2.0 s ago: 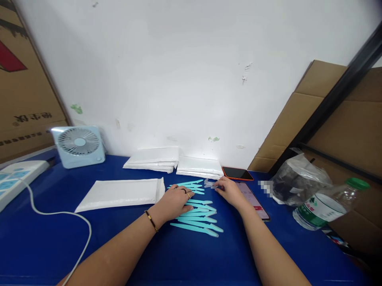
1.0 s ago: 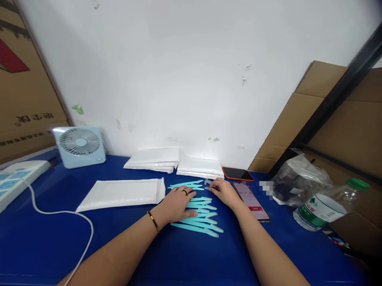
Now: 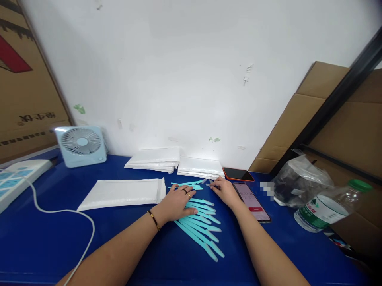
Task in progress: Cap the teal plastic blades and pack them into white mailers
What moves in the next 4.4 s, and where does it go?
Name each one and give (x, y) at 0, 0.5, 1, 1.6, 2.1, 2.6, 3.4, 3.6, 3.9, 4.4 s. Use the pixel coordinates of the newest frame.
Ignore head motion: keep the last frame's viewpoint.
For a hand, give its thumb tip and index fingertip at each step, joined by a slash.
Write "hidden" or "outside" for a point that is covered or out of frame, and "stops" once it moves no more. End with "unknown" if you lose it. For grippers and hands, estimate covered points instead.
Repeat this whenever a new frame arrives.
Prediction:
bunch of teal plastic blades: (200, 222) (200, 222) (200, 222) (200, 222) (200, 222) (200, 222) (200, 222) (201, 219) (204, 232) (203, 233)
left hand: (199, 211)/(199, 193) (201, 219)/(202, 198) (199, 210)/(197, 189) (199, 215)/(198, 190) (199, 204)/(196, 185) (200, 210)/(200, 187) (200, 219)/(200, 187) (189, 234)/(201, 187) (197, 241)/(202, 209) (193, 242)/(195, 231)
right hand: (213, 187)/(210, 186) (214, 194)/(211, 194) (203, 185)/(203, 182) (209, 193)/(209, 192) (213, 183)/(212, 182) (216, 188)/(214, 190) (209, 192)/(208, 190) (209, 209)/(206, 182) (209, 263)/(206, 206) (207, 243)/(201, 231)

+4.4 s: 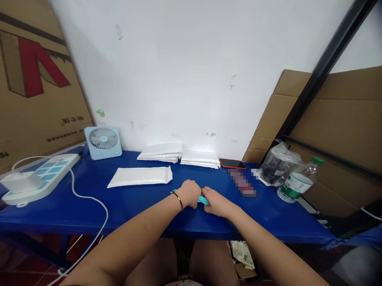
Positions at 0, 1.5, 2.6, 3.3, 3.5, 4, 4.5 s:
bunch of teal plastic blades: (202, 200) (199, 170) (207, 160) (208, 177) (211, 174) (208, 173) (214, 169)
white padded mailer: (141, 176) (140, 176) (163, 180) (165, 179) (165, 179) (171, 177) (186, 178)
white adhesive backing strip: hidden hidden (198, 168) (163, 164) (151, 163) (118, 159) (118, 159)
left hand: (195, 206)/(196, 200) (168, 181)/(164, 171) (189, 190)/(185, 177) (149, 161)/(150, 160) (140, 159)/(125, 150) (182, 184)/(189, 166) (189, 184)/(199, 166)
right hand: (206, 207)/(201, 200) (194, 172)/(197, 174) (206, 163)/(208, 165) (199, 166)/(197, 166) (208, 160)/(209, 161) (213, 157)/(214, 161) (222, 154)/(222, 159)

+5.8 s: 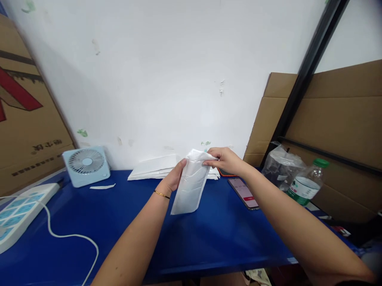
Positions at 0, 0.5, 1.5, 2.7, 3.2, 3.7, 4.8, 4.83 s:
white padded mailer: (191, 183) (198, 168) (193, 218) (158, 155) (156, 160) stops
white padded mailer: (196, 168) (196, 168) (196, 168) (196, 168) (196, 168) (190, 167) (189, 184) (189, 184)
left hand: (186, 159)/(200, 164) (194, 168)/(197, 164) (190, 243)/(192, 249) (132, 166)/(124, 165) (145, 168)/(144, 164) (147, 170)/(143, 167) (178, 194)/(185, 176) (178, 194)/(184, 176)
right hand: (205, 163)/(208, 166) (212, 166)/(208, 162) (198, 269)/(196, 255) (171, 153)/(174, 150) (172, 161)/(173, 161) (204, 173)/(200, 171) (211, 182)/(208, 174) (210, 183)/(208, 174)

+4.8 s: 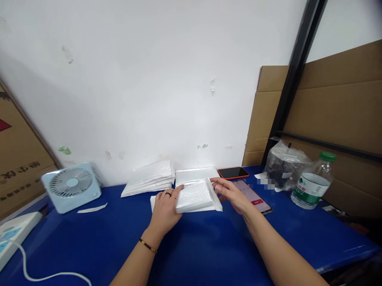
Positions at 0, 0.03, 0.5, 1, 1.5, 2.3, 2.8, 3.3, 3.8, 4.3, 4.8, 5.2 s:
white padded mailer: (188, 198) (188, 198) (184, 192) (186, 182) (156, 194) (122, 212) (122, 220) stops
bunch of teal plastic blades: hidden hidden hidden (228, 205) (221, 211) (214, 227) stops
left hand: (178, 208)/(184, 187) (178, 208)/(183, 187) (179, 189)/(189, 182) (189, 176)/(194, 177) (151, 198)/(164, 185) (110, 229)/(133, 195) (197, 216)/(197, 211) (193, 206)/(191, 208) (196, 216)/(193, 216) (194, 211)/(191, 210) (192, 208)/(188, 208) (196, 217)/(193, 217)
right hand: (213, 192)/(209, 183) (212, 193)/(209, 183) (212, 188)/(206, 187) (210, 186)/(205, 194) (214, 185)/(220, 195) (208, 198)/(209, 199) (215, 210)/(213, 208) (212, 202)/(212, 202) (213, 215)/(214, 212) (222, 212)/(222, 208) (216, 202)/(216, 202) (209, 215)/(211, 212)

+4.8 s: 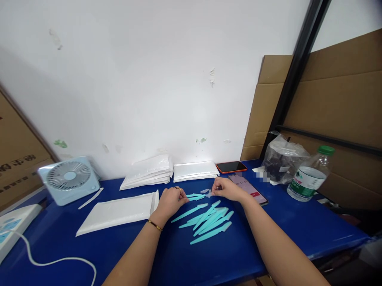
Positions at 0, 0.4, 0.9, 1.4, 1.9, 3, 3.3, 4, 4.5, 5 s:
teal plastic blade: hidden hidden hidden hidden hidden (215, 224) (215, 224) (216, 225) (206, 217) (203, 209)
left hand: (189, 200)/(186, 201) (193, 208)/(190, 209) (190, 197)/(188, 198) (199, 208)/(197, 208) (202, 217)/(198, 215) (188, 203)/(186, 201) (205, 218)/(199, 213) (199, 212)/(196, 209) (197, 218)/(195, 216) (191, 213)/(187, 214)
right hand: (212, 195)/(213, 195) (206, 207)/(208, 204) (207, 195)/(209, 195) (212, 204)/(213, 202) (218, 213)/(217, 209) (216, 197)/(217, 195) (222, 217)/(220, 213) (229, 217)/(225, 210) (219, 221)/(217, 216) (220, 202)/(221, 197)

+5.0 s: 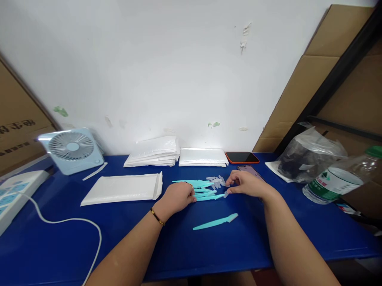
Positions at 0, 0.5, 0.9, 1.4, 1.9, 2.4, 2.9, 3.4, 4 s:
bunch of teal plastic blades: (200, 190) (200, 190) (200, 190) (200, 190) (200, 190) (200, 190) (200, 190) (211, 208) (201, 207)
teal plastic blade: hidden hidden hidden hidden (197, 177) (202, 177) (203, 168) (198, 172) (198, 172)
clear plastic blade cap: hidden hidden hidden hidden (219, 171) (213, 174) (214, 169) (210, 176) (210, 176)
left hand: (195, 200)/(191, 200) (194, 196)/(190, 197) (203, 192)/(199, 194) (194, 181)/(192, 188) (194, 180)/(194, 182) (196, 181)/(196, 184) (206, 204)/(201, 182) (207, 209)/(210, 200) (199, 193)/(197, 194)
right hand: (228, 193)/(229, 188) (224, 186)/(226, 186) (232, 221)/(230, 214) (225, 180)/(226, 182) (223, 167)/(222, 171) (216, 169)/(216, 175) (216, 169)/(215, 169) (215, 180)/(214, 180) (220, 180)/(220, 180)

